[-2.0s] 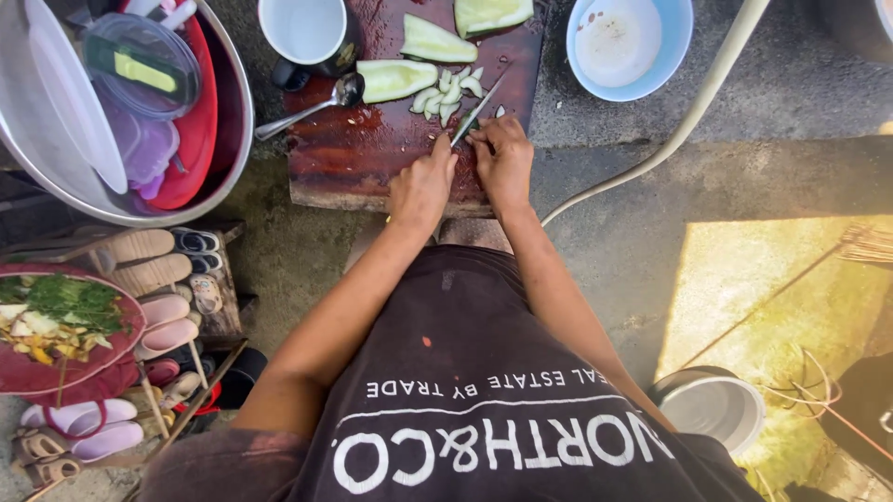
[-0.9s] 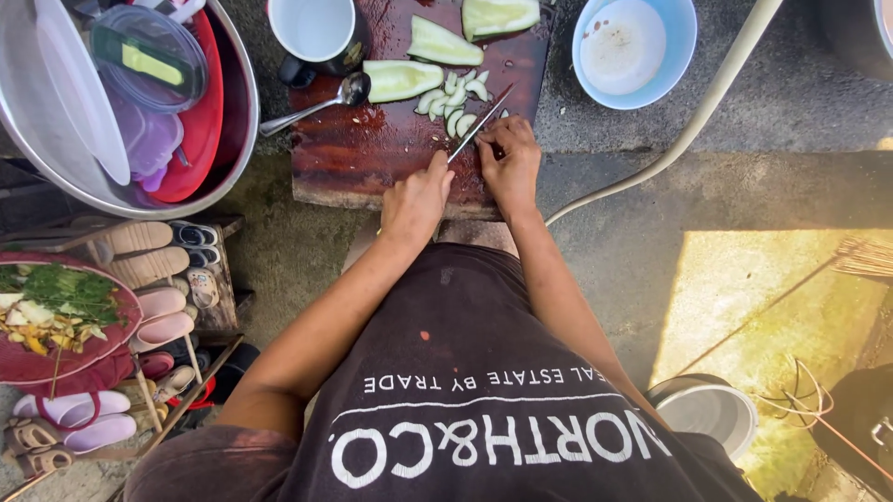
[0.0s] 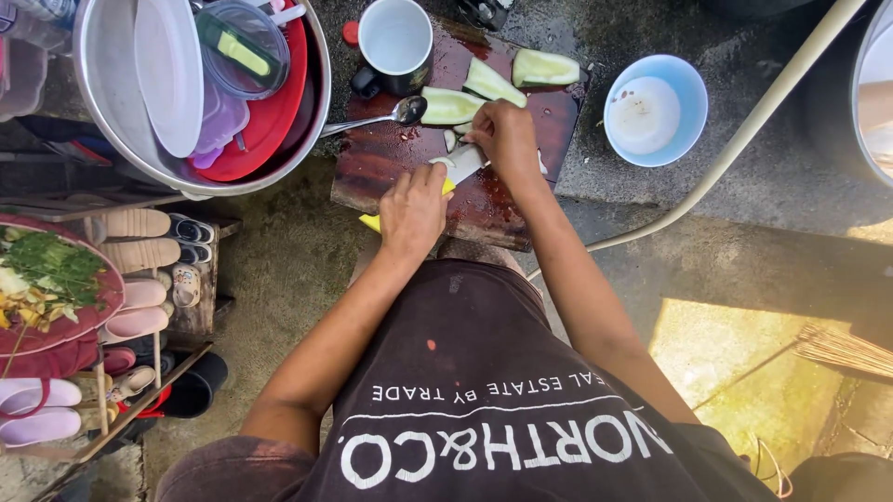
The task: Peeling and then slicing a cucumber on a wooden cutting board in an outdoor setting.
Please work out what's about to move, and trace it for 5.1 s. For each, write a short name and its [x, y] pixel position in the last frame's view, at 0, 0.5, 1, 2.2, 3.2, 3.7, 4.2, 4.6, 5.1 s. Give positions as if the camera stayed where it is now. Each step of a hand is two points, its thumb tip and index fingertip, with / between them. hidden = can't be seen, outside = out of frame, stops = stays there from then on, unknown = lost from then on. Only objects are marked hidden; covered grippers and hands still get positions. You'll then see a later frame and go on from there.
yellow-handled knife: [455, 170] [466, 167] [442, 166] [502, 149] [506, 160] [489, 152] [497, 152] [502, 148] [511, 148]
broad cucumber piece: [544, 68] [544, 68] [544, 68] [509, 171] [511, 170] [503, 164] [501, 166] stops
pile of cucumber slices: [458, 134] [484, 131] [499, 118] stops
left hand: [451, 196]/[439, 173] [452, 191]/[442, 176] [432, 193]/[425, 163] [481, 186]/[474, 168] [487, 206]/[470, 198] [468, 192]/[461, 178] [476, 187]/[467, 179] [483, 181]/[475, 172] [489, 180]/[481, 168]
right hand: [466, 139]/[479, 127] [520, 167]/[524, 153] [442, 153]/[455, 141] [516, 184]/[544, 153] [515, 183]/[534, 147] [507, 190]/[514, 161] stops

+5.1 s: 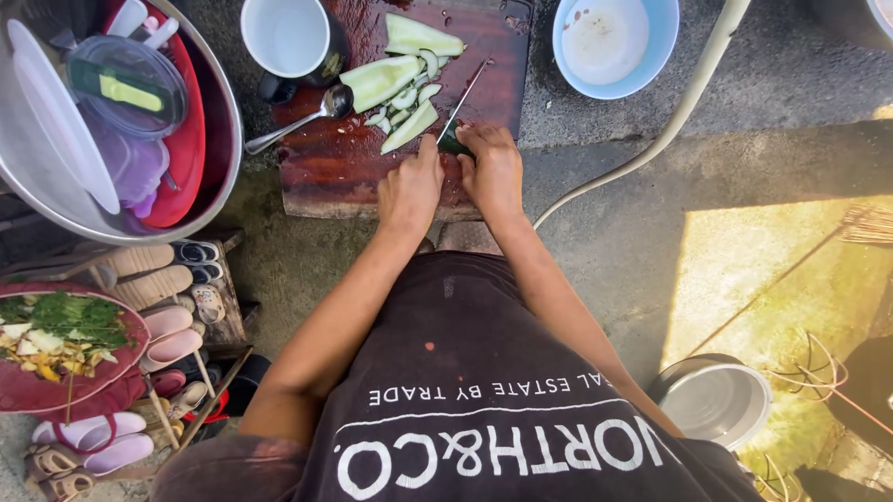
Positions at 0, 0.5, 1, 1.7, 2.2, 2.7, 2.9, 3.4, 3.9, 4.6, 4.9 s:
yellow-handled knife: [453, 114] [454, 122] [453, 119] [459, 127] [449, 107] [462, 111] [461, 124] [469, 113] [461, 134] [469, 135] [471, 133]
left hand: [438, 157]/[427, 145] [441, 165]/[431, 147] [442, 157]/[433, 145] [444, 170]/[435, 158] [437, 154]/[426, 138] [444, 157]/[435, 141] [444, 167]/[435, 153] [448, 162]/[441, 144] [446, 173]/[437, 167] [451, 176]/[443, 169] [456, 174]/[447, 165]
right hand: [467, 159]/[462, 133] [467, 160]/[464, 134] [461, 158]/[464, 136] [462, 156]/[473, 140] [464, 154]/[468, 136] [464, 152]/[466, 133] [464, 153]/[471, 137] [464, 150]/[476, 141] [473, 163]/[473, 146] [473, 157]/[481, 151] [476, 157]/[482, 151]

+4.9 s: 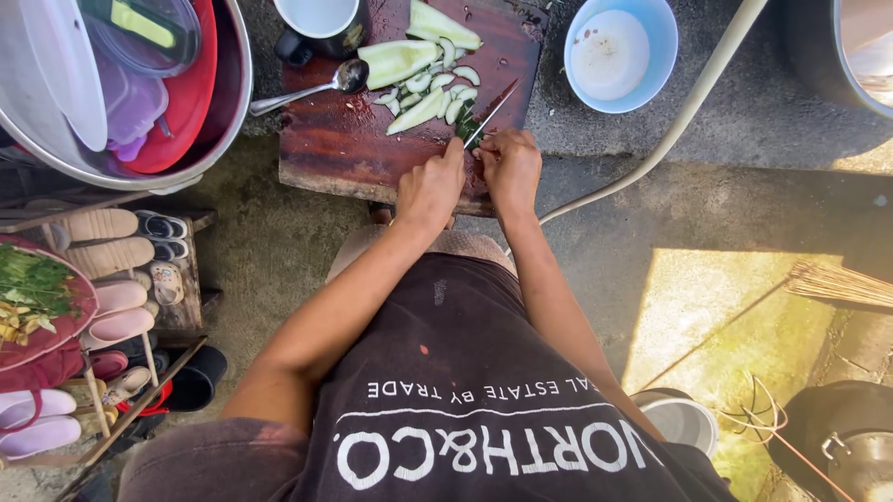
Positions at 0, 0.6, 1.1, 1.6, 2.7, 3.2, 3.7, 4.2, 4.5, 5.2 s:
yellow-handled knife: [480, 125] [487, 132] [492, 132] [484, 139] hidden [442, 117] [468, 118] [472, 110] stops
broad cucumber piece: [477, 138] [486, 145] [491, 149] [493, 149] hidden hidden hidden hidden hidden hidden
narrow cucumber wedge: [417, 112] [417, 112] [417, 112] [417, 112] hidden [470, 136] [466, 135] [465, 134] [467, 139] [472, 139]
left hand: [461, 164]/[453, 154] [464, 175]/[456, 167] [463, 167]/[459, 160] [459, 180]/[452, 174] [428, 169]/[418, 179] [423, 159]/[415, 143] [441, 159]/[437, 142] [450, 147]/[445, 134] [453, 148]/[445, 136] [455, 154]/[447, 140]
right hand: [481, 151]/[489, 144] [486, 153]/[493, 148] [492, 151]/[494, 146] [490, 151]/[489, 147] [402, 133]/[389, 114] [473, 161]/[481, 136] [473, 152]/[478, 134] [472, 149]/[477, 132] [472, 152]/[478, 134] [469, 148]/[482, 143]

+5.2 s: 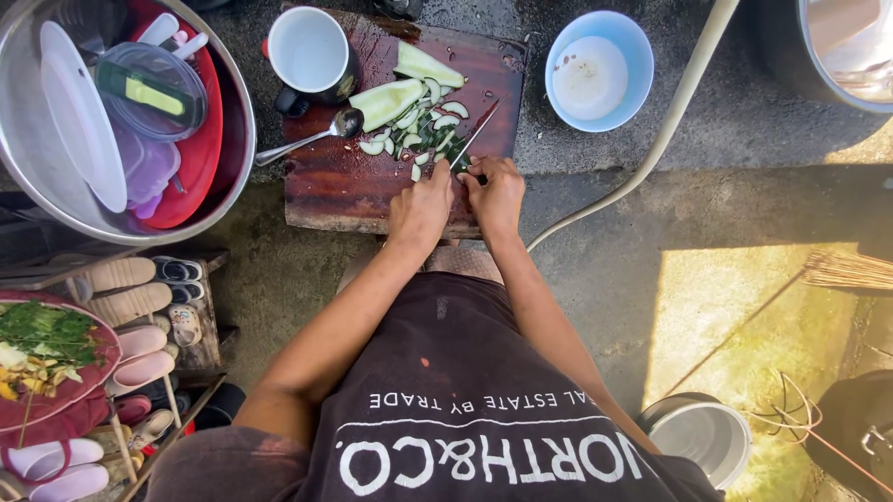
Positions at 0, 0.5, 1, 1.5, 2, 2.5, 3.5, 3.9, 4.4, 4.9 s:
yellow-handled knife: [467, 142] [463, 148] [463, 149] [473, 143] [469, 151] [473, 150] [482, 157] [477, 158] [480, 160] [479, 185]
left hand: [450, 181]/[441, 169] [444, 183]/[436, 175] [444, 186]/[438, 174] [453, 176]/[447, 169] [449, 188]/[441, 180] [451, 187]/[443, 182] [456, 189]/[451, 182] [452, 194]/[447, 185] [456, 193]/[450, 186] [469, 204]/[458, 195]
right hand: [463, 174]/[475, 169] [469, 182]/[468, 166] [463, 177]/[469, 172] [470, 178]/[471, 169] [471, 182]/[474, 177] [471, 183]/[474, 174] [480, 186]/[478, 179] [475, 187]/[477, 183] [475, 185]/[477, 182] [443, 92]/[433, 55]

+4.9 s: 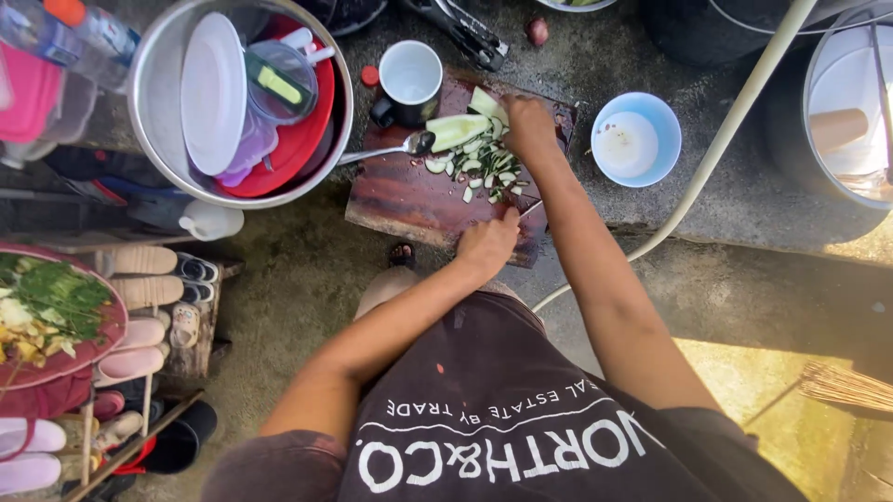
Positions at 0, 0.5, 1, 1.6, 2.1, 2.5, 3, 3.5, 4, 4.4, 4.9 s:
yellow-handled knife: [527, 212] [484, 163] [533, 164] [529, 170] [503, 169] [481, 201] [499, 169] [515, 163] [522, 163] [519, 168] [515, 153]
tapered cucumber piece: [488, 105] [529, 159] [526, 182] [534, 174] [511, 183] [504, 186] [516, 181] [514, 181] [517, 184] [515, 184] [513, 178]
pile of cucumber slices: [481, 163] [475, 146] stops
left hand: [517, 226]/[507, 219] [476, 192]/[464, 185] [511, 190]/[503, 180] [511, 198]/[501, 192] [492, 203]/[477, 196] [469, 236]/[456, 231] [483, 200]/[472, 193] [496, 192]/[487, 189] [503, 195]/[495, 185] [504, 199]/[496, 186] [500, 186]/[488, 180]
right hand: [508, 133]/[506, 103] [528, 181]/[533, 178] [528, 190]/[546, 169] [535, 186]/[550, 163] [514, 189]/[525, 166] [512, 188]/[522, 169] [513, 200]/[525, 171] [518, 200]/[522, 188] [518, 198]/[522, 186] [517, 196]/[524, 185] [517, 195]/[516, 181]

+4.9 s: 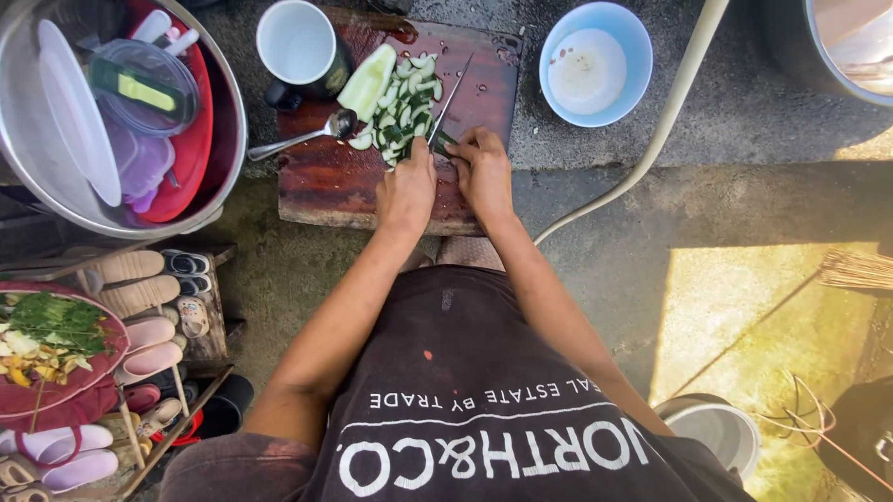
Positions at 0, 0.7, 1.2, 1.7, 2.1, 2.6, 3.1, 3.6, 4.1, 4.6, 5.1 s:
yellow-handled knife: [444, 112] [456, 110] [452, 135] [446, 129] [456, 126] [456, 139] [455, 139] [448, 144] [423, 163] [415, 152] [417, 142]
tapered cucumber piece: [445, 144] [451, 142] [453, 154] [449, 152] [451, 155] [455, 158] [455, 161] [456, 162] hidden hidden hidden
thin cucumber strip: [410, 153] [410, 153] [410, 153] [410, 153] [410, 153] [410, 153] [410, 153] [410, 153] [410, 153] [433, 123] [450, 146]
left hand: [432, 155]/[419, 148] [439, 155]/[429, 150] [441, 177]/[431, 167] [433, 171]/[422, 162] [437, 169]/[432, 160] [439, 183]/[431, 171] [439, 181]/[430, 170] [440, 192]/[430, 185] [423, 188]/[416, 183] [409, 188]/[400, 181] [407, 182]/[396, 172]
right hand: [456, 160]/[450, 145] [456, 155]/[457, 145] [457, 160]/[460, 151] [454, 164]/[457, 153] [461, 166]/[457, 159] [461, 168]/[459, 162] [463, 165]/[460, 160] [460, 161]/[462, 156] [416, 135]/[399, 125] [446, 136]/[436, 108] [458, 179]/[460, 159]

